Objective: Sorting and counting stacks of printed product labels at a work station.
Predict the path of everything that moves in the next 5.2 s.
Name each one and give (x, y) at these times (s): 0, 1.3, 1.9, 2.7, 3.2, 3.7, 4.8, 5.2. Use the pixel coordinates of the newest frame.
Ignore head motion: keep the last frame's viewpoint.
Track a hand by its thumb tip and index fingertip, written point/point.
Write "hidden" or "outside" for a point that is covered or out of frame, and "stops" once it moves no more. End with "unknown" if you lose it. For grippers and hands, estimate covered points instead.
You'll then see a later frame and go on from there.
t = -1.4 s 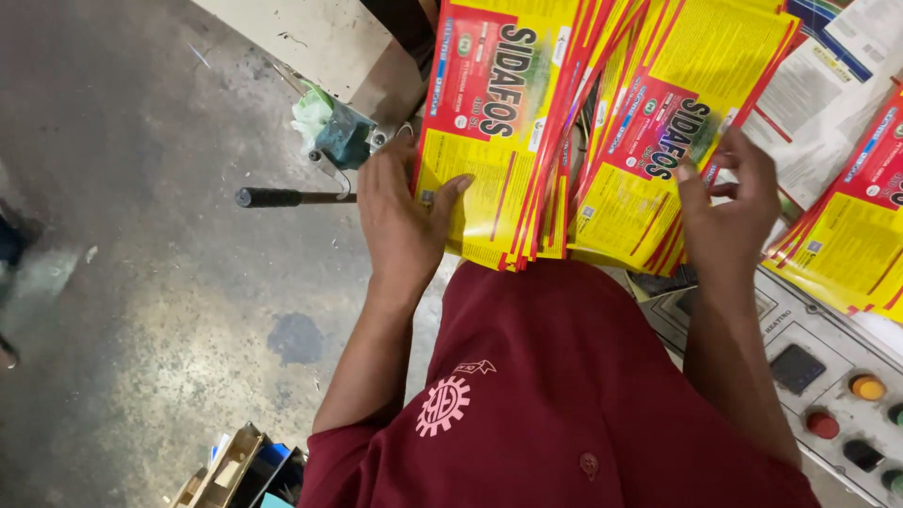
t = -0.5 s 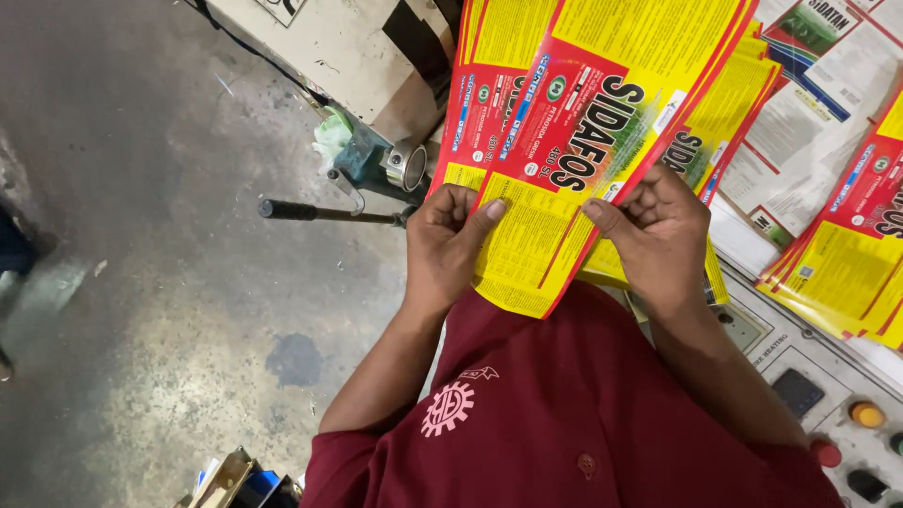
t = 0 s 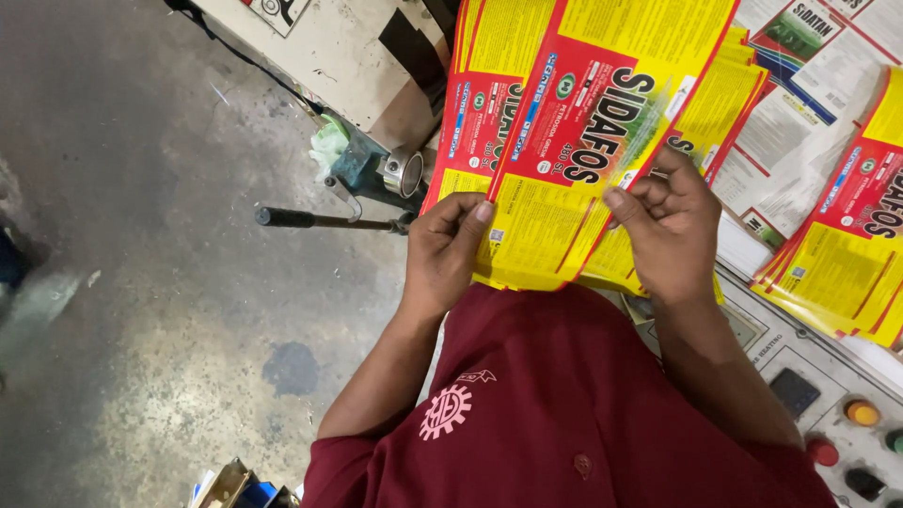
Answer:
yellow and red SIDAFOS label: (595, 120) (666, 147) hidden hidden hidden hidden hidden hidden
yellow and red SIDAFOS label: hidden (579, 140) (661, 164) (676, 152) (676, 152) (676, 152) hidden hidden
yellow and red SIDAFOS label: hidden (496, 117) (496, 117) (503, 110) (543, 130) (614, 129) hidden hidden
yellow and red SIDAFOS label: hidden hidden hidden hidden hidden (503, 133) (655, 142) (648, 168)
left hand: (487, 206)/(494, 211) (481, 201)/(487, 196) (477, 208)/(439, 170) (450, 185)/(432, 174) (491, 210)/(473, 209) (475, 198)/(484, 196) (470, 192)/(425, 155) (487, 207)/(439, 170)
right hand: (608, 193)/(630, 154) (615, 210)/(613, 172) (687, 210)/(708, 185) (638, 220)/(655, 190) (591, 198)/(604, 161) (648, 193)/(655, 178) (684, 201)/(699, 179) (672, 215)/(703, 186)

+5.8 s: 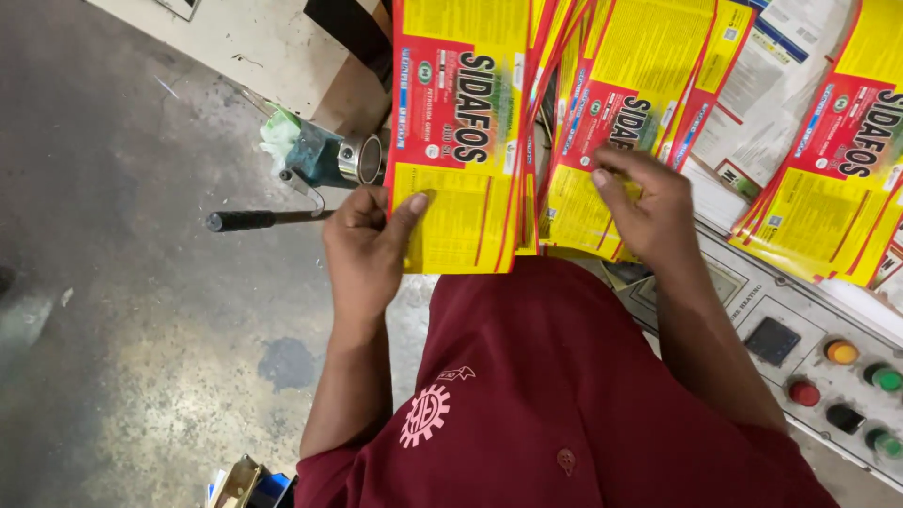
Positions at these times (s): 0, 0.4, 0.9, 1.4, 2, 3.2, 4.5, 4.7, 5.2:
yellow and red SIDAFOS label: (459, 107) (497, 113) (536, 107) (651, 107) hidden hidden hidden hidden hidden
yellow and red SIDAFOS label: hidden hidden (465, 131) (502, 129) (637, 117) hidden hidden hidden hidden
yellow and red SIDAFOS label: hidden hidden hidden (400, 117) (400, 117) (630, 126) (637, 132) stops
left hand: (418, 199)/(412, 207) (454, 212)/(428, 234) (441, 208)/(439, 220) (446, 212)/(445, 219) (454, 206)/(367, 152) (435, 189)/(356, 147) (429, 196)/(380, 162) (430, 199)/(379, 168) (399, 194)/(385, 204)
right hand: (596, 176)/(597, 157) (540, 198)/(546, 182) (573, 187)/(582, 172) (679, 179)/(707, 150) (661, 171)/(665, 154) (667, 169)/(690, 139) (604, 191)/(644, 136) (572, 211)/(586, 164) (619, 177)/(650, 137)

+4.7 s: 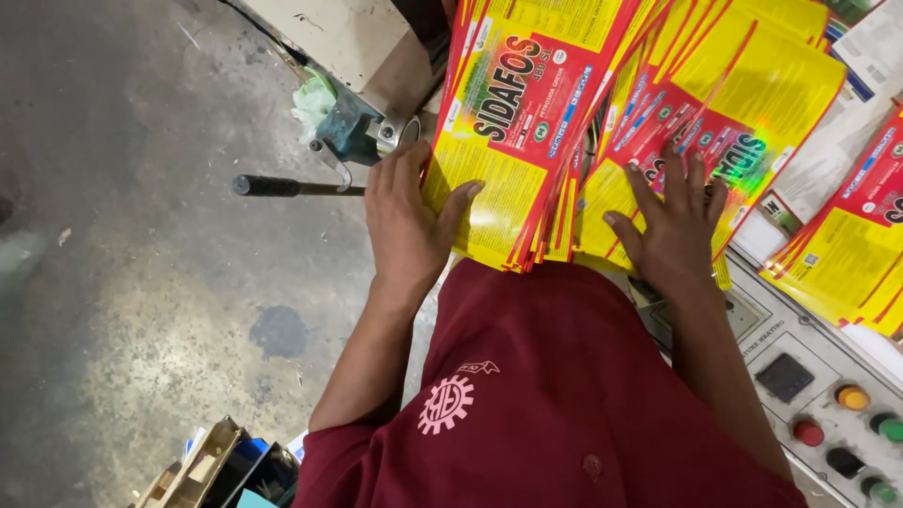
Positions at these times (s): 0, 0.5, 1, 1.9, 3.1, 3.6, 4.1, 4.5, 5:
yellow and red SIDAFOS label: (522, 93) (505, 100) (537, 101) (696, 120) (695, 140) hidden hidden hidden hidden
yellow and red SIDAFOS label: hidden hidden hidden (536, 118) (556, 160) (716, 125) (690, 135) hidden hidden
yellow and red SIDAFOS label: hidden hidden hidden hidden hidden (531, 147) (562, 167) (692, 138) (660, 158)
yellow and red SIDAFOS label: hidden hidden hidden hidden hidden hidden (471, 117) (471, 117) (533, 106)
left hand: (476, 187)/(429, 149) (445, 178)/(428, 187) (494, 207)/(469, 224) (472, 194)/(466, 196) (499, 166)/(491, 150) (473, 155)/(482, 130) (501, 168)/(513, 145) (493, 189)/(431, 134) (467, 177)/(448, 162)
right hand: (608, 218)/(629, 172) (660, 190)/(699, 153) (580, 187)/(586, 153) (708, 182)/(731, 162) (597, 190)/(610, 173) (724, 171)/(746, 153) (615, 210)/(616, 170) (700, 188)/(725, 163) (647, 189)/(665, 163)

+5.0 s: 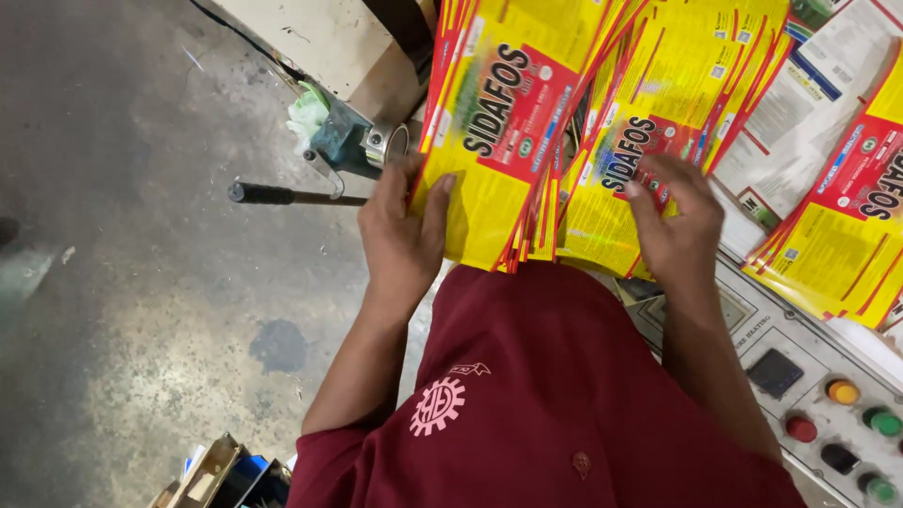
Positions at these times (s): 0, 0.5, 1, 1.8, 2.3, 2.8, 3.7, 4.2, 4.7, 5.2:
yellow and red SIDAFOS label: (509, 106) (678, 135) (679, 141) hidden hidden hidden hidden hidden hidden hidden
yellow and red SIDAFOS label: hidden (503, 103) (492, 101) (681, 118) (653, 135) (654, 135) (654, 135) (654, 135) (654, 135) hidden
yellow and red SIDAFOS label: hidden hidden hidden (496, 99) (496, 99) (481, 102) (540, 99) (556, 100) (541, 114) (612, 90)
left hand: (446, 178)/(427, 163) (464, 180)/(399, 134) (444, 176)/(409, 161) (468, 187)/(399, 135) (456, 184)/(411, 161) (420, 161)/(403, 173) (471, 190)/(473, 174) (474, 191)/(493, 169) (471, 181)/(481, 155) (432, 152)/(419, 130)
right hand: (630, 189)/(647, 163) (669, 187)/(693, 154) (680, 183)/(742, 133) (680, 180)/(694, 157) (664, 180)/(712, 136) (655, 184)/(681, 146) (577, 180)/(568, 144) (600, 174)/(592, 136) (593, 182)/(582, 138) (645, 164)/(653, 134)

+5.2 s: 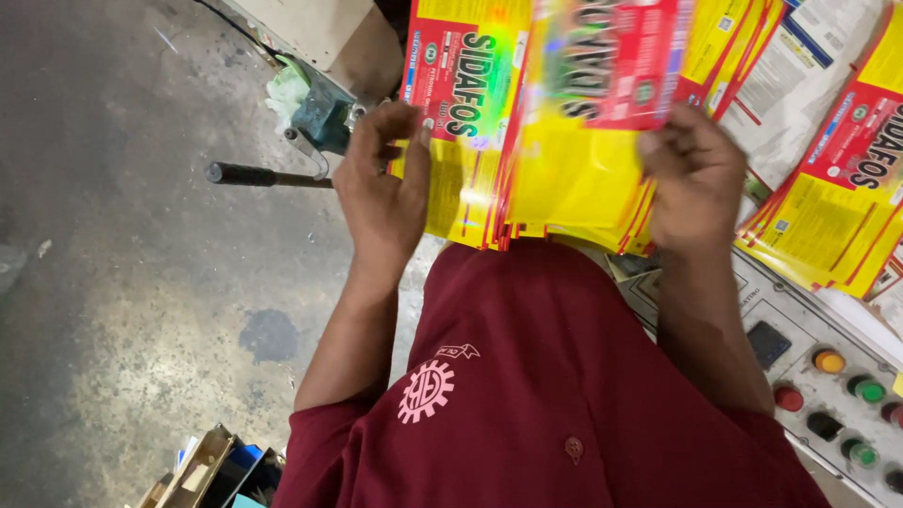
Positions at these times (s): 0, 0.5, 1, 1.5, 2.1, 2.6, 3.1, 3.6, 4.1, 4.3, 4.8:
yellow and red SIDAFOS label: (607, 63) (669, 95) (654, 100) (654, 100) hidden hidden hidden hidden hidden hidden hidden
yellow and red SIDAFOS label: (463, 82) (463, 82) (450, 82) (489, 88) (659, 107) (641, 115) hidden hidden hidden hidden hidden
yellow and red SIDAFOS label: hidden hidden hidden hidden (469, 87) (497, 95) (597, 83) (671, 98) (671, 98) (671, 98) hidden
yellow and red SIDAFOS label: hidden hidden hidden hidden hidden hidden (510, 100) (507, 94) (520, 97) (604, 81) (660, 114)
left hand: (420, 133)/(406, 111) (451, 168)/(396, 124) (408, 152)/(397, 144) (447, 170)/(436, 157) (456, 173)/(396, 125) (464, 171)/(450, 152) (472, 173)/(467, 174) (456, 168)/(454, 160) (463, 173)/(456, 162) stops
right hand: (641, 143)/(649, 112) (688, 154)/(703, 125) (652, 159)/(694, 109) (614, 172)/(615, 138) (681, 168)/(710, 133) (592, 187)/(590, 153) (628, 156)/(647, 129) (678, 159)/(726, 115) (563, 165)/(573, 140) (631, 156)/(650, 129) (663, 160)/(710, 116)

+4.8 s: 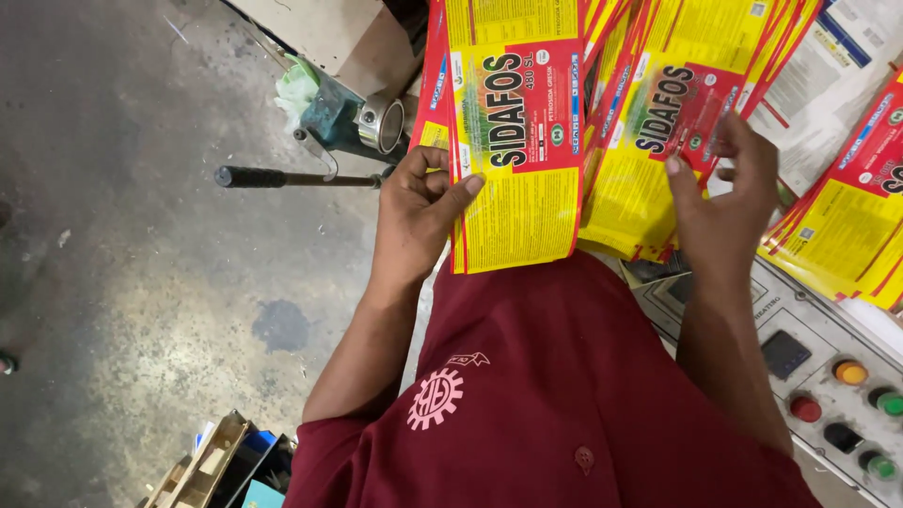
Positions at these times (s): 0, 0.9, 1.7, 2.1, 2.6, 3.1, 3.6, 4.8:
yellow and red SIDAFOS label: (519, 110) (678, 121) hidden hidden hidden hidden hidden hidden
yellow and red SIDAFOS label: hidden (517, 112) (676, 138) (684, 133) (686, 127) hidden hidden hidden
yellow and red SIDAFOS label: hidden hidden (506, 75) (494, 74) (561, 106) (656, 90) (678, 123) hidden
yellow and red SIDAFOS label: hidden hidden hidden hidden hidden (544, 122) (567, 122) (671, 121)
left hand: (474, 177)/(464, 164) (469, 175)/(463, 164) (479, 179)/(414, 128) (442, 157)/(403, 150) (501, 195)/(484, 172) (498, 189)/(487, 199) (501, 193)/(494, 195) (475, 176)/(405, 147)
right hand: (678, 161)/(730, 116) (693, 180)/(722, 148) (684, 177)/(700, 148) (708, 160)/(738, 125) (627, 178)/(618, 144) (661, 164)/(689, 131) (711, 157)/(761, 117) (590, 182)/(592, 151)

